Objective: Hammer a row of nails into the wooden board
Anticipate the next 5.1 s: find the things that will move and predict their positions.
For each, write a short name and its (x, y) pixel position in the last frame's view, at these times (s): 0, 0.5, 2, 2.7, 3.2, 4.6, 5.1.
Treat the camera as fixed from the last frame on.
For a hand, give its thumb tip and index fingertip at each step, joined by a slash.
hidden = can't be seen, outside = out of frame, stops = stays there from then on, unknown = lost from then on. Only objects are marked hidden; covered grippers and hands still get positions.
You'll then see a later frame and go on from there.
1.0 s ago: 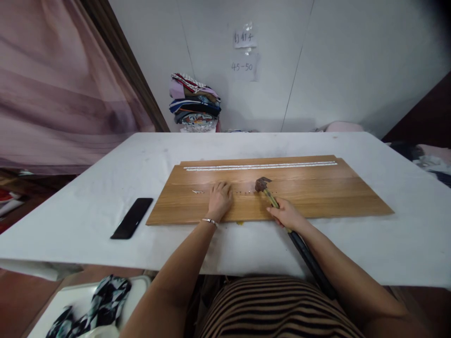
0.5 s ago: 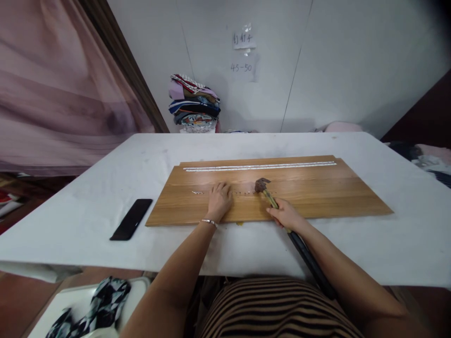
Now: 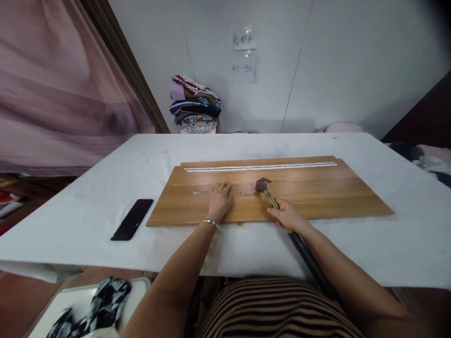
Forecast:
claw hammer with yellow and black handle: (291, 233) (291, 234) (292, 232) (296, 233) (302, 235) (303, 228) (303, 228)
left hand: (229, 192)/(232, 190) (229, 192)/(232, 191) (196, 194)/(202, 195) (199, 193)/(200, 196) (197, 191)/(199, 195) (260, 192)/(262, 193) (262, 192)/(264, 195)
right hand: (267, 210)/(271, 209) (266, 210)/(271, 209) (269, 210)/(273, 211) (272, 208)/(274, 205) (279, 209)/(284, 208) (289, 201)/(287, 198) (288, 203)/(285, 200)

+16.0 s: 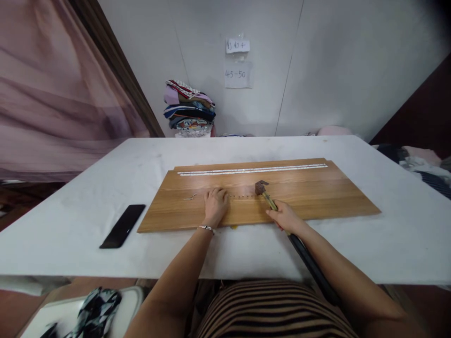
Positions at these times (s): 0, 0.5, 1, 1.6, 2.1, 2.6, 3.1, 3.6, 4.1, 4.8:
left hand: (225, 194)/(228, 194) (227, 197)/(232, 196) (224, 195)/(228, 194) (204, 200)/(210, 196) (189, 199)/(194, 198) (193, 199)/(195, 200) (192, 199)/(193, 202) (193, 198)/(195, 198) (189, 199)/(191, 199) (187, 199)/(189, 199)

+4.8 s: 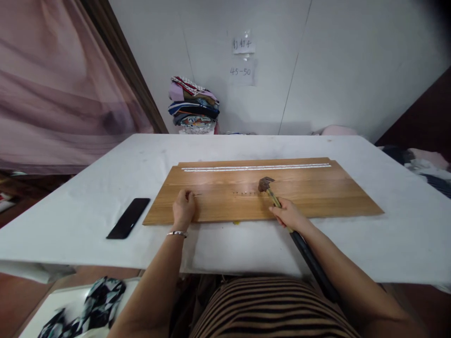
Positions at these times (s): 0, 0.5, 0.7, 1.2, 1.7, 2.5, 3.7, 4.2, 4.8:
small metal nail: (190, 192) (192, 190) (194, 193) (196, 195) (195, 192) (223, 191) stops
left hand: (191, 194)/(192, 194) (193, 195)/(193, 189) (195, 196)/(196, 193) (197, 195)/(197, 196) (195, 195)/(196, 192) (222, 193)/(223, 193) stops

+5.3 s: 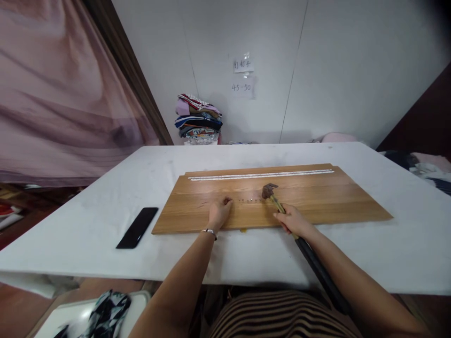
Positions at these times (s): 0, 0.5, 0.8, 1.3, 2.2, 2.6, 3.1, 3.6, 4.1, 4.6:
claw hammer with yellow and black handle: (297, 239) (300, 237) (304, 224) (309, 220) (308, 222) (309, 222) (314, 236) (311, 241) stops
small metal nail: (232, 200) (231, 200) (232, 199) (261, 200) (269, 197) stops
left hand: (230, 202)/(232, 202) (230, 202)/(232, 202) (229, 200)/(232, 200) (258, 200)/(260, 201) (267, 198)/(270, 199) (268, 199)/(271, 201) (263, 200)/(266, 195) (233, 200)/(235, 199) stops
right hand: (274, 215)/(278, 214) (277, 211)/(283, 211) (286, 201)/(283, 198) (298, 196)/(294, 192) (296, 195)/(292, 192) (294, 196)/(291, 193) (290, 209)/(292, 208) (284, 212)/(280, 204) (280, 214)/(276, 203) (280, 213)/(276, 203)

